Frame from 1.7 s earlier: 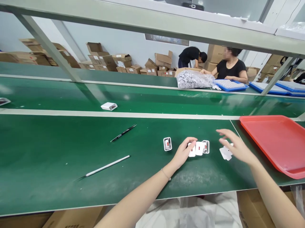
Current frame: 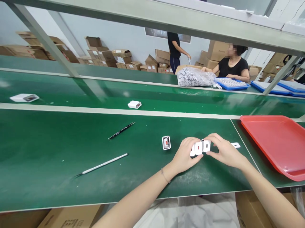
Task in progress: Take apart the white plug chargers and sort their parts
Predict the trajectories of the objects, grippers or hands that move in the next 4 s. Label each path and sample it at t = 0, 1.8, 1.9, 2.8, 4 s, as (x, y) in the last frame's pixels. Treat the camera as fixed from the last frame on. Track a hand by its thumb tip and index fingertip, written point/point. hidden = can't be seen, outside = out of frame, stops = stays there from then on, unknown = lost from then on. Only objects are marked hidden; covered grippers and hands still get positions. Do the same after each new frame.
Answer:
white plug charger: (166, 142) (166, 142) (166, 142) (183, 147) (179, 150)
white plug charger: (206, 146) (136, 134) stops
white plug charger: (135, 104) (159, 106) (170, 108) (205, 147) (205, 147)
white slotted charger end cap: (207, 146) (206, 148) (206, 148) (212, 147) (183, 149)
right hand: (208, 151)/(204, 141) (159, 110)/(159, 106) (170, 111)/(170, 105) (215, 152)/(212, 144) (183, 143)/(182, 144)

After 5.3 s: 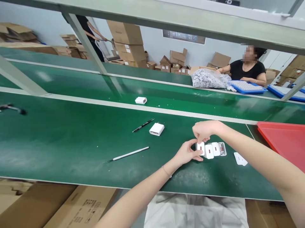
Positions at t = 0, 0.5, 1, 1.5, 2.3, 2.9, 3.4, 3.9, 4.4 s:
white plug charger: (200, 149) (206, 151) (206, 151) (206, 151) (206, 151) (206, 151) (206, 151) (205, 154) (205, 160)
white plug charger: (209, 151) (209, 151) (209, 151) (209, 151) (209, 151) (209, 151) (209, 151) (209, 153) (210, 160)
white plug charger: (215, 149) (215, 149) (216, 150) (217, 151) (219, 152) (220, 153) (220, 153) (217, 152) (218, 160)
white plug charger: (222, 149) (222, 149) (220, 148) (222, 149) (222, 149) (222, 150) (222, 149) (222, 153) (225, 160)
white slotted charger end cap: (201, 149) (202, 149) (202, 149) (202, 149) (202, 149) (202, 149) (202, 149) (203, 155) hidden
white slotted charger end cap: hidden (240, 158) (226, 149) (223, 148) (222, 149) (223, 150) (223, 149) (223, 155) hidden
white slotted charger end cap: (216, 149) (216, 149) (216, 149) (216, 149) (216, 149) (216, 149) (216, 149) (216, 152) (215, 178)
left hand: (207, 152)/(203, 143) (203, 137)/(199, 133) (228, 158)/(226, 143) (226, 153)/(219, 146) (225, 154)/(219, 145) (224, 155)/(219, 142) (203, 134)/(197, 137) (205, 143)/(203, 142) (209, 161)/(202, 151)
right hand: (200, 145)/(205, 143) (243, 162)/(235, 152) (229, 145)/(226, 148) (226, 149)/(223, 145) (224, 146)/(222, 144) (219, 145)/(222, 144) (231, 140)/(222, 142) (224, 147)/(216, 142) (227, 165)/(221, 144)

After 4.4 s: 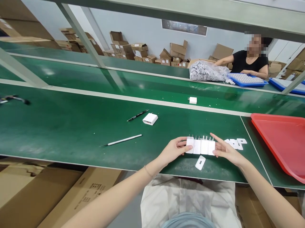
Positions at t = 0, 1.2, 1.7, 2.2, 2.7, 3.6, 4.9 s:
white plug charger: (190, 146) (192, 143) (252, 118) (270, 117) (257, 116) (259, 120) (259, 120)
white plug charger: (197, 147) (200, 143) (265, 120) (272, 122) (259, 119) (262, 122) (262, 122)
white plug charger: (204, 147) (205, 140) stops
white plug charger: (212, 148) (218, 142) (273, 125) (273, 126) (261, 122) (266, 126) (266, 126)
white plug charger: (193, 100) (193, 100) (193, 100) (193, 100) (193, 100) (237, 97) (198, 140)
left hand: (194, 146)/(190, 139) (199, 152)/(199, 139) (260, 127)/(266, 112) (266, 124)/(271, 119) (255, 113)/(259, 110) (231, 104)/(228, 103) (199, 145)/(204, 135)
right hand: (213, 151)/(210, 133) (210, 149)/(213, 136) (255, 127)/(259, 109) (269, 123)/(269, 122) (262, 128)/(263, 119) (271, 111)/(269, 107) (206, 129)/(204, 133)

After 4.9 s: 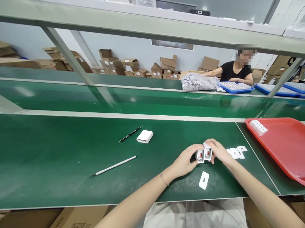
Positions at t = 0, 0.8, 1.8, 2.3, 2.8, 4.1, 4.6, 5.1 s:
white plug charger: (200, 156) (198, 154) (202, 153) (199, 153) (201, 152) (231, 162) (236, 164) (236, 184)
white slotted charger end cap: (204, 181) (204, 183) (206, 188) (205, 153) (201, 150) hidden hidden hidden
left hand: (201, 160)/(205, 149) (203, 163)/(203, 143) (196, 162)/(203, 144) (200, 162)/(203, 145) (204, 161)/(203, 145) (253, 200)/(238, 162) (262, 205)/(249, 168) (234, 203)/(244, 184)
right hand: (206, 141)/(204, 145) (207, 188)/(201, 185) (203, 205)/(203, 190) (207, 149)/(204, 149) (203, 158)/(197, 140) (268, 202)/(241, 184) (268, 202)/(260, 178) unknown

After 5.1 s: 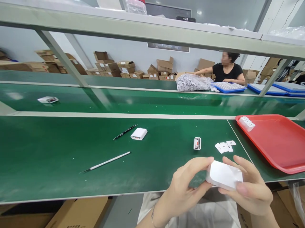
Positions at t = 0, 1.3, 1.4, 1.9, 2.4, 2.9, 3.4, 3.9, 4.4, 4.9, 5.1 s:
white plug charger: (225, 175) (214, 172) (213, 167) (208, 155) (221, 156) (210, 163) (211, 161) (216, 164) (227, 152) (255, 130) (255, 127)
white slotted charger end cap: hidden hidden hidden (209, 164) (209, 156) (206, 158) (203, 160) (209, 156) (216, 152) hidden hidden
left hand: (210, 182)/(213, 161) (214, 197)/(206, 161) (216, 194)/(205, 156) (207, 160)/(202, 149) (200, 139)/(208, 142) (193, 129)/(204, 134) (196, 128)/(206, 137) (202, 134)/(213, 141) (197, 122)/(209, 131) (202, 153)/(197, 136) (201, 151)/(199, 137)

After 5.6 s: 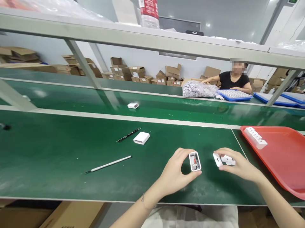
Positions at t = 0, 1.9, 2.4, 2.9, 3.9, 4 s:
white plug charger: (194, 161) hidden hidden hidden (259, 195) (257, 197)

